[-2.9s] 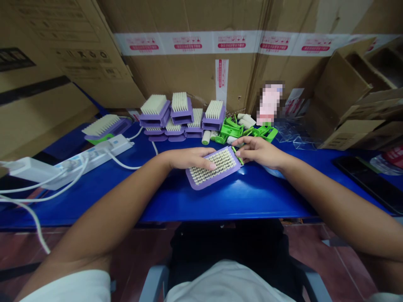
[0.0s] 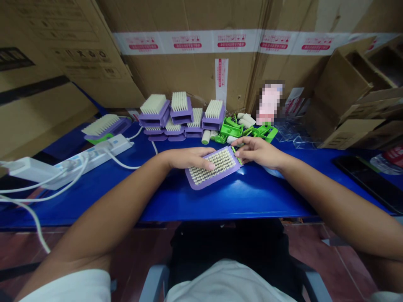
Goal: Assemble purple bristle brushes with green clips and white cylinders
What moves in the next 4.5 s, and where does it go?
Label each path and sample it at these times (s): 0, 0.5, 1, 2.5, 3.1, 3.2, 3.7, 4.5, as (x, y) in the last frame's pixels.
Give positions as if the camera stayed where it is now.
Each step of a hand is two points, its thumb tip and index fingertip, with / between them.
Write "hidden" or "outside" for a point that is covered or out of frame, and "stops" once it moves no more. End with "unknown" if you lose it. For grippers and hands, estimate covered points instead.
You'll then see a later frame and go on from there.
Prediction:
purple brush with white bristles: (213, 168) (213, 168) (213, 168) (214, 161) (219, 147) (219, 147) (221, 144) (220, 142)
green plastic clip: (237, 156) (239, 155) (238, 155) (239, 148) (242, 144) (241, 145) (242, 147) (237, 155)
left hand: (218, 171)/(220, 161) (218, 171)/(221, 161) (217, 171)/(220, 161) (217, 171)/(222, 150) (216, 158)/(221, 134) (215, 153)/(221, 133) (216, 152)/(222, 133) (215, 149)/(216, 136)
right hand: (232, 157)/(231, 148) (235, 156)/(232, 147) (233, 156)/(232, 146) (234, 151)/(236, 139) (242, 152)/(244, 132) (243, 151)/(243, 134) (244, 151)/(245, 139) (239, 158)/(239, 159)

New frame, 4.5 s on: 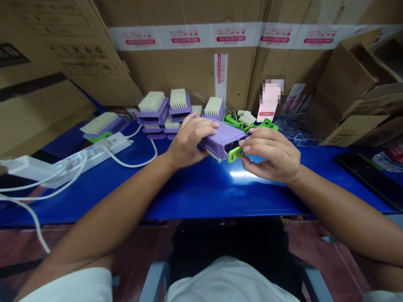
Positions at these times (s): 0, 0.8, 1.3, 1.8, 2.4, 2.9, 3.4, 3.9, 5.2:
purple brush with white bristles: (220, 139) (220, 141) (220, 141) (221, 142) (221, 144) (221, 146) (222, 145) (220, 143) (217, 148)
green plastic clip: (236, 153) (235, 153) (234, 151) (233, 151) (233, 146) (233, 145) (235, 141) (238, 135) (237, 137)
left hand: (214, 147)/(215, 133) (216, 150)/(218, 136) (215, 149)/(218, 136) (216, 151)/(219, 136) (218, 152)/(221, 132) (217, 154)/(222, 133) (219, 158)/(221, 133) (222, 165)/(221, 125) (218, 165)/(220, 131)
right hand: (238, 156)/(238, 156) (239, 156)/(237, 155) (238, 155)/(237, 152) (237, 155)/(236, 150) (237, 153)/(230, 150) (236, 153)/(231, 150) (237, 154)/(234, 146) (235, 151)/(234, 140) (237, 143)/(235, 135)

